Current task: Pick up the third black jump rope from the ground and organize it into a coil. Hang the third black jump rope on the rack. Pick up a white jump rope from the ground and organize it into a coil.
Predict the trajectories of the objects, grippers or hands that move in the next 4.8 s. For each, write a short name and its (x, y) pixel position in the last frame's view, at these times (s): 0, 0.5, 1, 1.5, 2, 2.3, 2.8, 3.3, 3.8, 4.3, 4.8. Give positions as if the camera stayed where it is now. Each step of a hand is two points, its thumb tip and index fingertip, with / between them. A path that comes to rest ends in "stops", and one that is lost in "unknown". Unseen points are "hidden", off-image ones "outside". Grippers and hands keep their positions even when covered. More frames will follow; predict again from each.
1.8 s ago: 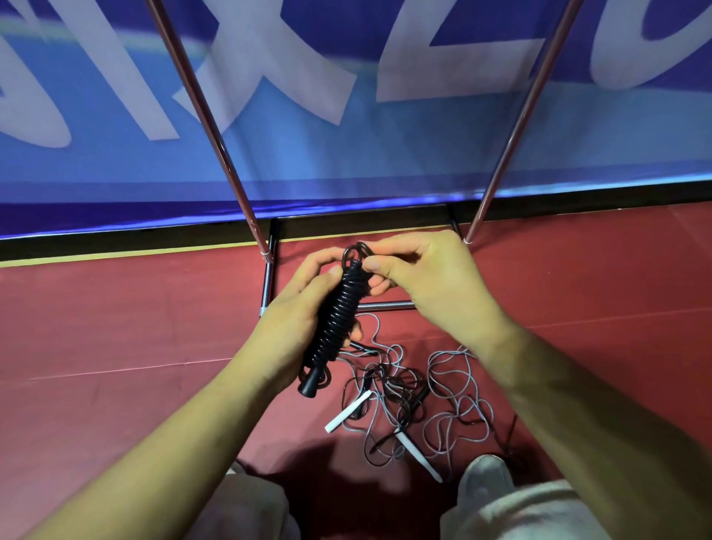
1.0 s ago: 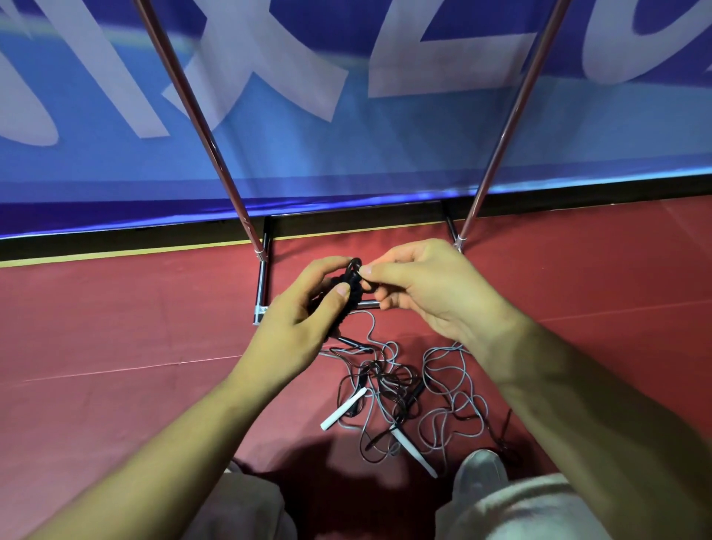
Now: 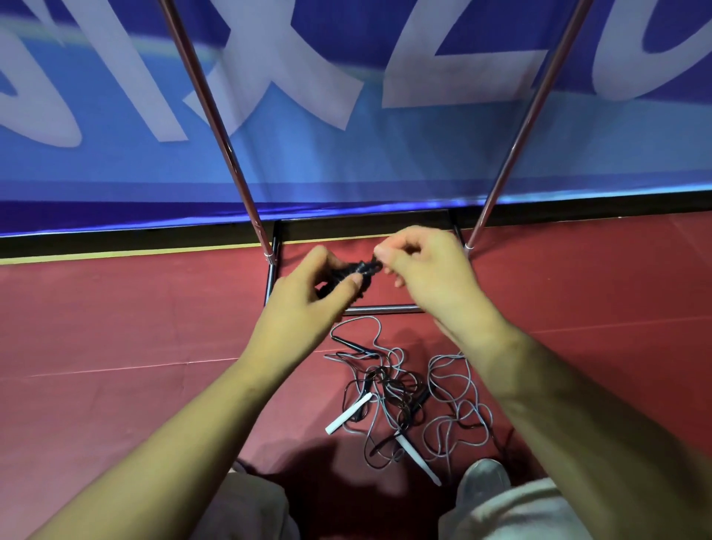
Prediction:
coiled black jump rope: (347, 278) (350, 216) hidden hidden outside outside stops
white-handled jump rope with gray cord: (412, 423) (412, 423) (412, 423) (412, 423) (412, 423) (412, 423) (412, 423) (366, 388) (370, 352) (285, 228) hidden
left hand: (361, 275)/(349, 282) (395, 232)/(368, 201) outside outside outside (397, 25)/(389, 42) (344, 310)/(344, 317) (359, 409)/(348, 397) (351, 366)/(355, 361) (289, 163)/(291, 187) (303, 215)/(298, 214)
right hand: (377, 250)/(377, 258) (410, 151)/(409, 158) outside outside outside outside/(468, 21) (405, 314)/(417, 305) (374, 395)/(386, 375) (372, 374)/(372, 364) (429, 334)/(427, 349) (351, 232)/(360, 248)

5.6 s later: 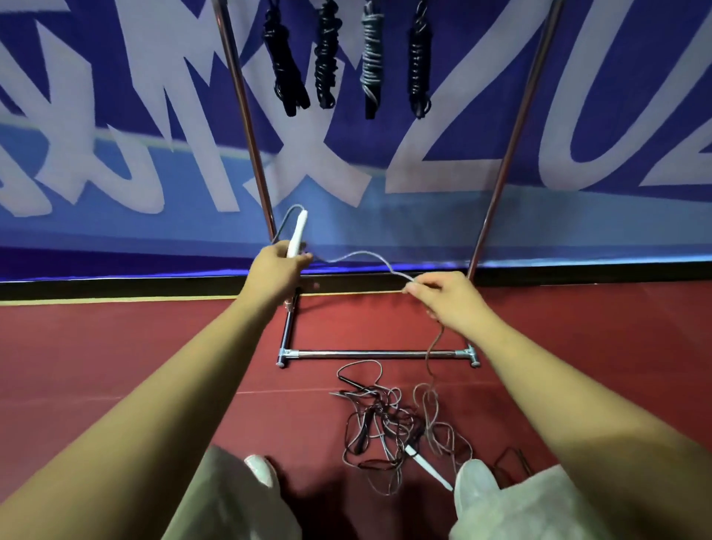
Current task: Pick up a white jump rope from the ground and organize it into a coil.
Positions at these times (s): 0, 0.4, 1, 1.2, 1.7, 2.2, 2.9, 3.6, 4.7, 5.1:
white-handled jump rope with gray cord: (303, 243) (347, 275) (313, 246) (332, 256) (300, 249) (325, 270) (323, 264) (315, 259) (322, 258) (310, 255)
left hand: (310, 256)/(311, 250) (370, 290)/(367, 303) (305, 267)/(307, 271) (339, 287)/(342, 283) (309, 257)/(305, 267) (356, 295)/(351, 304) (349, 293)/(353, 294) (334, 284)/(338, 282) (344, 284)/(337, 288) (320, 277)/(326, 269)
right hand: (409, 286)/(407, 295) (372, 290)/(372, 298) (396, 300)/(399, 311) (372, 303)/(375, 313) (388, 320)/(395, 329) (360, 289)/(359, 298) (355, 310)/(365, 324) (364, 302)/(372, 313) (371, 303)/(379, 312) (383, 293)/(381, 301)

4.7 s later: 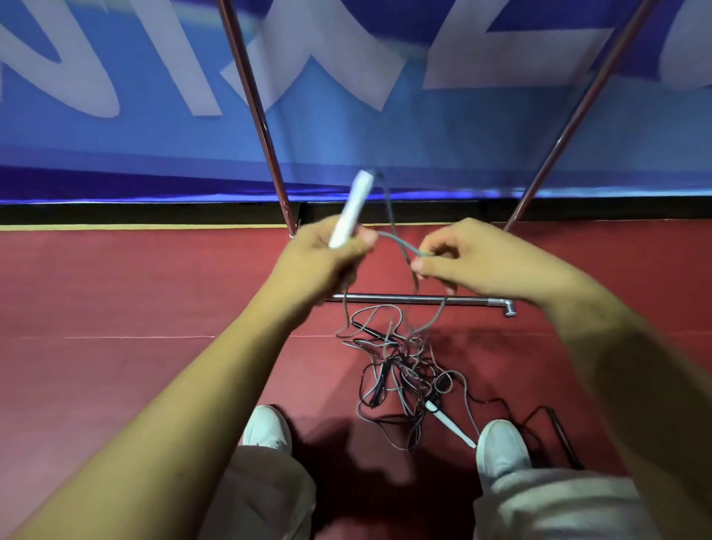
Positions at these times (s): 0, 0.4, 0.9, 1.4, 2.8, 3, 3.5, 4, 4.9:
white-handled jump rope with gray cord: (348, 223) (316, 215) (274, 200) (330, 216) (290, 203) (311, 212) (337, 221) (317, 221) (361, 240)
left hand: (372, 237)/(362, 245) (335, 224)/(343, 211) (296, 183)/(290, 201) (341, 229)/(344, 228) (315, 197)/(318, 203) (324, 222)/(328, 199) (369, 221)/(365, 240) (324, 226)/(331, 236) (372, 244)/(374, 267)
right hand: (413, 267)/(424, 282) (429, 250)/(427, 263) (454, 277)/(473, 291) (411, 306)/(418, 320) (447, 272)/(449, 283) (423, 256)/(417, 270) (406, 274)/(420, 294) (434, 266)/(430, 286) (433, 333)/(438, 342)

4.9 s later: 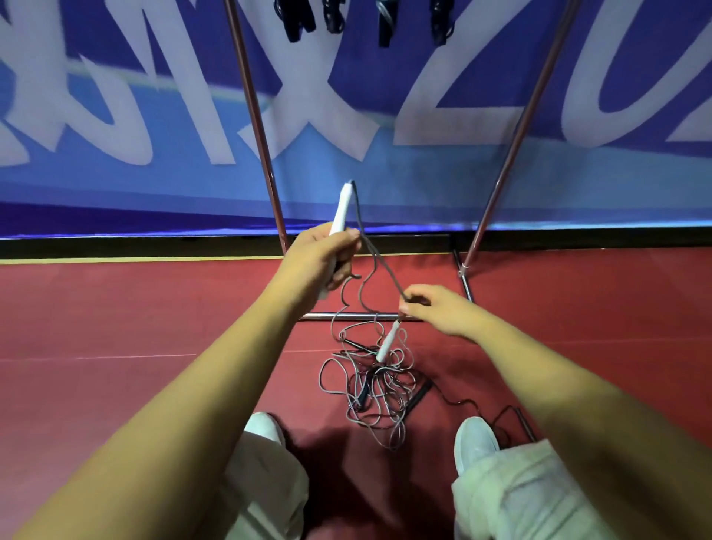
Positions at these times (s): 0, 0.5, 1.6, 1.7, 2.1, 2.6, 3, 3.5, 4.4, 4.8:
white-handled jump rope with gray cord: (347, 236) (378, 236) (365, 277) (367, 282) (392, 279) (382, 243) (287, 223) (270, 231) (299, 253) (312, 269)
left hand: (354, 233)/(355, 246) (389, 245)/(386, 259) (391, 260)/(395, 287) (393, 267)/(399, 293) (407, 311)/(417, 301) (417, 281)/(393, 296) (316, 220)/(323, 233) (279, 210)/(303, 205) (317, 259)/(314, 263) (325, 294)/(327, 284)
right hand: (400, 309)/(404, 313) (393, 241)/(391, 262) (398, 200)/(382, 205) (401, 204)/(392, 231) (417, 193)/(413, 215) (421, 181)/(408, 193) (388, 260)/(372, 269) (390, 290)/(381, 296) (374, 349)/(371, 354) (410, 283)/(405, 280)

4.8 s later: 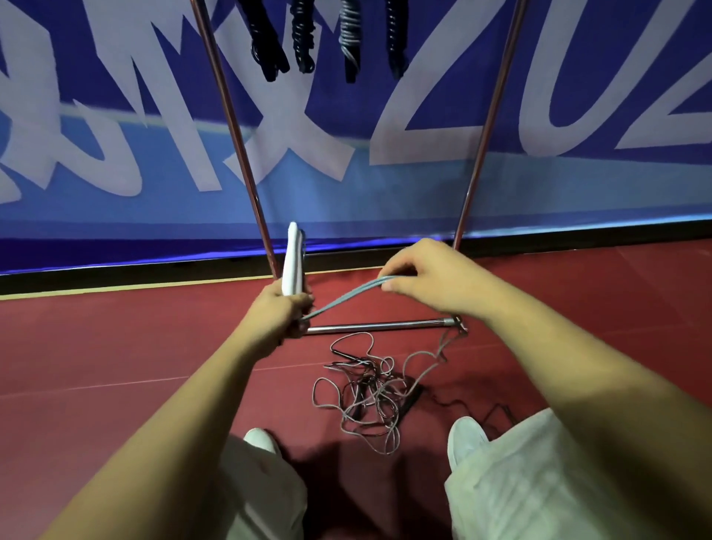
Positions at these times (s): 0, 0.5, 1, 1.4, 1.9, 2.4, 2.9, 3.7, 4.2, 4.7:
white-handled jump rope with gray cord: (295, 278) (357, 304) (390, 300) (322, 250) (303, 273) (368, 341) (339, 254) (323, 271) (365, 327) (357, 278)
left hand: (309, 302)/(310, 293) (358, 320)/(350, 335) (388, 323)/(375, 330) (321, 249)/(323, 267) (304, 281)/(305, 292) (365, 358)/(356, 353) (337, 252)/(340, 276) (327, 282)/(313, 283) (374, 350)/(354, 339) (360, 295)/(364, 290)
right hand: (381, 284)/(377, 282) (387, 267)/(391, 261) (393, 291)/(392, 287) (381, 284)/(375, 293) (357, 294)/(359, 298) (364, 288)/(363, 291) (361, 276)/(363, 293) (367, 295)/(372, 300) (367, 290)/(364, 294) (378, 286)/(377, 289)

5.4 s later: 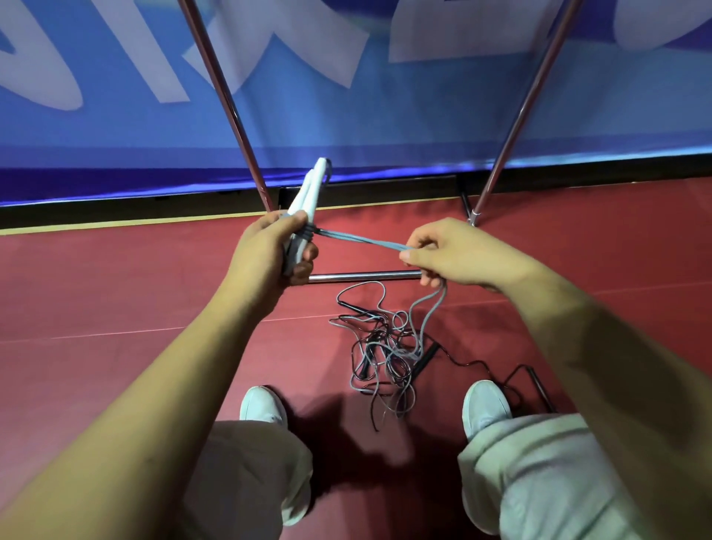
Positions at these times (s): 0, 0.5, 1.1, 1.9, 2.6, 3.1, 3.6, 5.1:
white-handled jump rope with gray cord: (304, 216) (332, 252) (389, 292) (323, 220) (385, 288) (344, 230) (324, 231) (317, 228)
left hand: (306, 218)/(307, 224) (329, 271)/(317, 255) (392, 324)/(390, 306) (331, 232)/(320, 226) (398, 312)/(387, 301) (353, 233)/(360, 200) (341, 245)/(315, 234) (331, 239)/(314, 231)
right hand: (400, 256)/(408, 265) (371, 277)/(374, 282) (405, 244)/(410, 243) (391, 258)/(393, 266) (389, 248)/(397, 245) (391, 244)/(383, 260) (380, 269)/(377, 271) (378, 264)/(374, 270)

